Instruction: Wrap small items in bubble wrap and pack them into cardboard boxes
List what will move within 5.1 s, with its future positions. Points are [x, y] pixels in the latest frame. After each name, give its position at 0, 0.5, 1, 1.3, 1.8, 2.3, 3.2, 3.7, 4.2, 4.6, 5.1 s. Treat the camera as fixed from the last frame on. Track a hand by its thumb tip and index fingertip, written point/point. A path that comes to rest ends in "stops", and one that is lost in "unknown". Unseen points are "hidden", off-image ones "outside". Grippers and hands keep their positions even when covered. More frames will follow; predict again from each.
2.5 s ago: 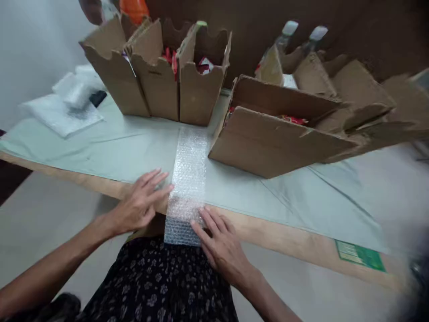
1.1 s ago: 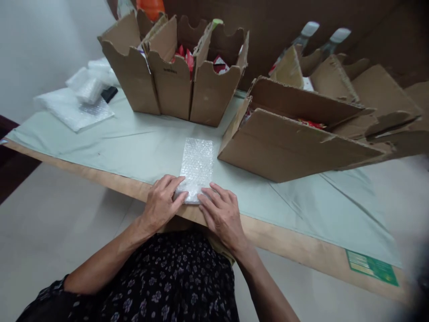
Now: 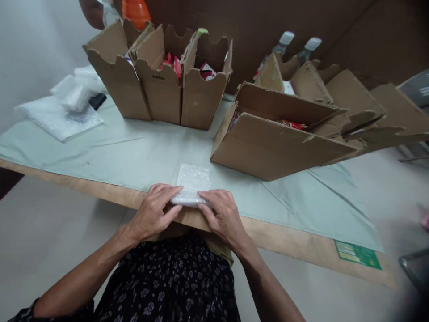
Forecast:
narrow bubble wrap strip: [191, 188] [196, 179] [220, 212] [363, 170] hidden hidden hidden hidden hidden hidden hidden
cardboard box with cracker packet: [276, 137] [276, 137] [276, 137] [276, 137] [287, 143] [296, 135] [238, 113] [263, 159] [275, 142] [273, 130] [256, 107]
left hand: [179, 203]/[186, 188] [177, 189]/[174, 175] [209, 211]/[216, 204] [215, 185]/[221, 160] [250, 151]/[266, 150] [252, 149]/[274, 120] [190, 154]/[171, 122] [218, 149]/[207, 119] [239, 176]/[231, 143] [234, 178]/[229, 138] [215, 146]/[207, 129]
right hand: [201, 202]/[194, 193] [206, 189]/[201, 183] [217, 218]/[218, 191] [380, 173]/[387, 160] unknown

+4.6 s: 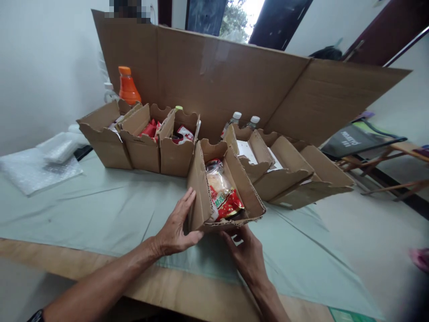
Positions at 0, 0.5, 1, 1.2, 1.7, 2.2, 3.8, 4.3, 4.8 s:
cardboard box with cracker packet: [223, 192] [210, 172] [213, 142] stops
cardboard box with maroon and white packets: [179, 145] [179, 145] [179, 145] [179, 145] [175, 161] [216, 222] [238, 189] [227, 190] [227, 190]
left hand: [202, 234]/[196, 191] [186, 197]/[179, 179] [188, 203]/[181, 184] [179, 194]/[174, 182] [140, 183]/[130, 170] [153, 222]/[145, 185] [184, 199]/[184, 190] [62, 183]/[62, 176] [55, 178]/[49, 171]
right hand: [222, 229]/[227, 230] [205, 205]/[202, 205] [199, 191]/[201, 175] [191, 168]/[191, 151] [187, 182]/[184, 183] [266, 274]/[277, 236] [235, 224]/[238, 217] unknown

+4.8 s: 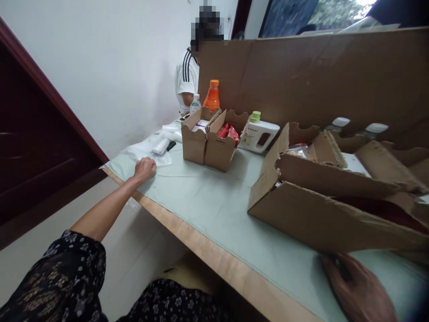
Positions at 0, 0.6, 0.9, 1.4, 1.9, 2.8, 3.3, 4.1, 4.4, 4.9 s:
wide bubble wrap sheet: [149, 158] [156, 158] [202, 288] [281, 305] [281, 302] [283, 292] [275, 286] [278, 275] [275, 272] [274, 270]
left hand: [159, 164]/[156, 158] [150, 149]/[150, 147] [174, 229]/[172, 219] [228, 249]/[227, 227] [224, 274]/[240, 283] [238, 247]/[236, 249] [239, 279]/[264, 281] [248, 277]/[251, 254] [248, 280]/[254, 258] [244, 275]/[252, 277]

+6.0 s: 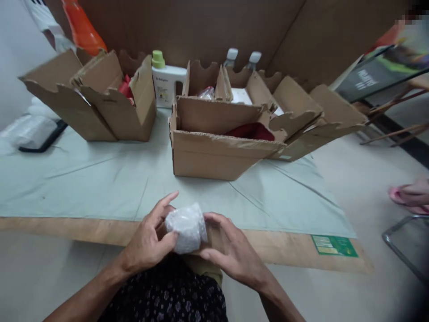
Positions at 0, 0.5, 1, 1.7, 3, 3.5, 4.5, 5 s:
cardboard box with maroon and white packets: [221, 141] [221, 141] [228, 137] [217, 135] [221, 155] [214, 152] [135, 147] [164, 110]
wide bubble wrap sheet: [186, 228] [203, 225] [215, 194] [230, 156] [170, 90] stops
left hand: [175, 229]/[181, 194] [190, 233]/[202, 200] [185, 150]/[195, 132] [182, 156]/[193, 150] [187, 195]/[174, 166] [167, 201]/[141, 158] [156, 219]/[138, 188] [175, 166]/[171, 136]
right hand: [201, 248]/[204, 218] [215, 230]/[213, 212] unknown

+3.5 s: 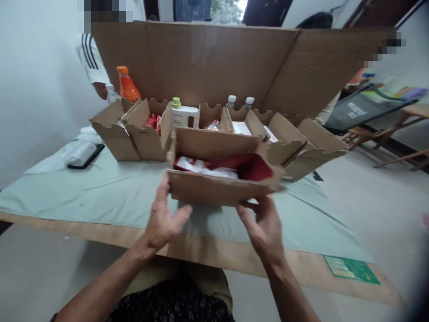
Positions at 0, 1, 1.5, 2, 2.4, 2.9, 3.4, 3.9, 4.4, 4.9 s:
cardboard box with maroon and white packets: [221, 172] [161, 167] [181, 140] [179, 122] stops
cardboard box with red packets: [150, 131] [150, 131] [150, 131] [150, 132] [151, 158] [162, 176] [201, 167] [214, 162] stops
small bubble wrap strip: [79, 155] [79, 155] [79, 155] [79, 155] [79, 155] [79, 155] [79, 155] [81, 151] [99, 171] [169, 216]
left hand: [186, 209]/[168, 175] [174, 227]/[162, 198] [188, 183]/[185, 159] [145, 141]/[148, 131] [156, 165]/[163, 165] [114, 153]/[114, 145] [165, 184]/[156, 166] [96, 164]/[89, 152] [94, 175]/[96, 170] [166, 249]/[160, 218]
right hand: [237, 207]/[245, 193] [186, 161]/[187, 148] [200, 165]/[197, 162] [197, 165]/[193, 165] [202, 162]/[196, 164] [204, 177]/[203, 174] [234, 176]/[226, 170] [239, 192]/[237, 191] [236, 192]/[239, 188] [187, 230]/[183, 218]

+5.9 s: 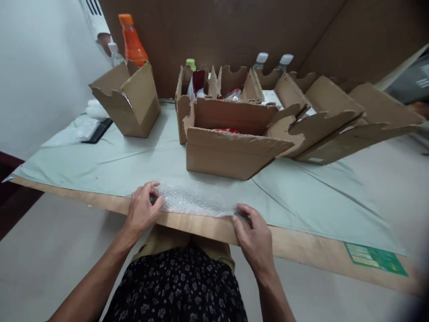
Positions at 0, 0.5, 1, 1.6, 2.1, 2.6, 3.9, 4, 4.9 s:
small bubble wrap strip: [196, 199] [194, 188] [205, 183] [195, 198] [191, 212] [187, 197] [190, 216] [195, 217] [254, 124]
left hand: [159, 195]/[158, 187] [176, 196]/[184, 189] [170, 196]/[172, 183] [169, 184]/[171, 177] [166, 235]/[182, 218] [175, 213]/[176, 193] [188, 221]/[192, 205] [193, 227]/[195, 206] [192, 209]/[201, 205]
right hand: [236, 215]/[238, 209] [204, 203]/[198, 195] [240, 195]/[237, 188] [216, 225]/[219, 202] [202, 240]/[195, 232] [201, 231]/[192, 220] [203, 217]/[203, 200] [201, 222]/[203, 206] [264, 130]/[268, 135]

